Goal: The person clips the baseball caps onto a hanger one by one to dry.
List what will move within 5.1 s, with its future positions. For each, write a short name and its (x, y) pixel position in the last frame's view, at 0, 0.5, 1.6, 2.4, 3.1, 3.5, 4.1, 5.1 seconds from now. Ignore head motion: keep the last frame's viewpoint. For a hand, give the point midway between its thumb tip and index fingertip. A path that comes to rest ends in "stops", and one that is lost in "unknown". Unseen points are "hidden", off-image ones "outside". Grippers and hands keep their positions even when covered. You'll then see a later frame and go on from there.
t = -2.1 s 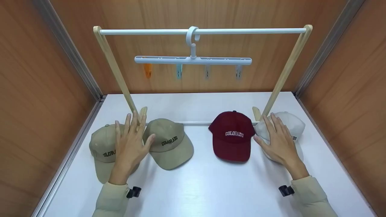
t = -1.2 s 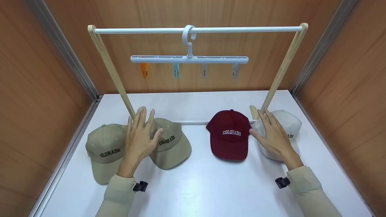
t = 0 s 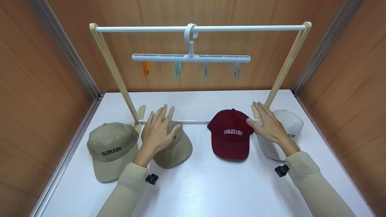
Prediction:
left hand: (174, 116) (181, 113) (192, 111) (197, 113) (203, 114) (205, 115) unknown
right hand: (248, 111) (247, 110) (247, 107) (244, 108) (239, 109) (239, 109) (236, 111) (234, 115)

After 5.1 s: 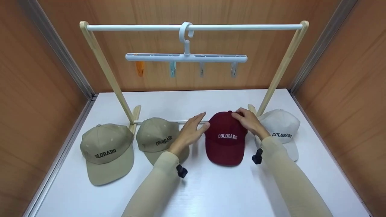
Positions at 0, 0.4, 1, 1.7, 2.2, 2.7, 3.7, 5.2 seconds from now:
dark red baseball cap: (226, 138) (224, 138) (220, 138) (219, 138) (219, 137) (219, 136) (217, 132) (221, 125)
right hand: (230, 115) (227, 115) (222, 115) (219, 115) (218, 114) (221, 114) (224, 115) (229, 111)

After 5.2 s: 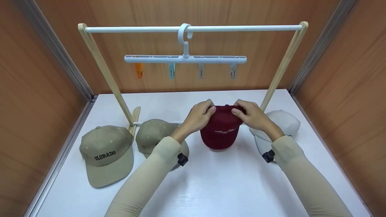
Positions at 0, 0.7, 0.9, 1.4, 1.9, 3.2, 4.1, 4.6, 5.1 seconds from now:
dark red baseball cap: (221, 127) (221, 122) (222, 121) (224, 119) (225, 116) (230, 104) (235, 106) stops
left hand: (212, 110) (214, 104) (216, 104) (217, 100) (218, 97) (221, 88) (233, 72) (236, 57) (234, 63)
right hand: (229, 112) (228, 106) (229, 105) (232, 103) (233, 100) (239, 89) stops

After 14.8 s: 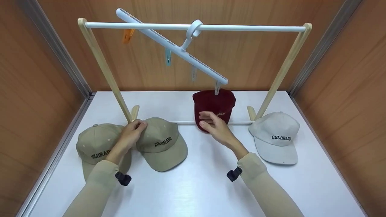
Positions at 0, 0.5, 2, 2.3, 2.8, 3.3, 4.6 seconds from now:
khaki baseball cap: (162, 143) (164, 142) (176, 138) (177, 140) (181, 140) (185, 138) (188, 122)
left hand: (143, 124) (148, 121) (172, 118) (174, 118) (174, 118) (177, 116) (181, 98)
right hand: (197, 118) (196, 119) (185, 115) (186, 117) (190, 121) (191, 118) (196, 103)

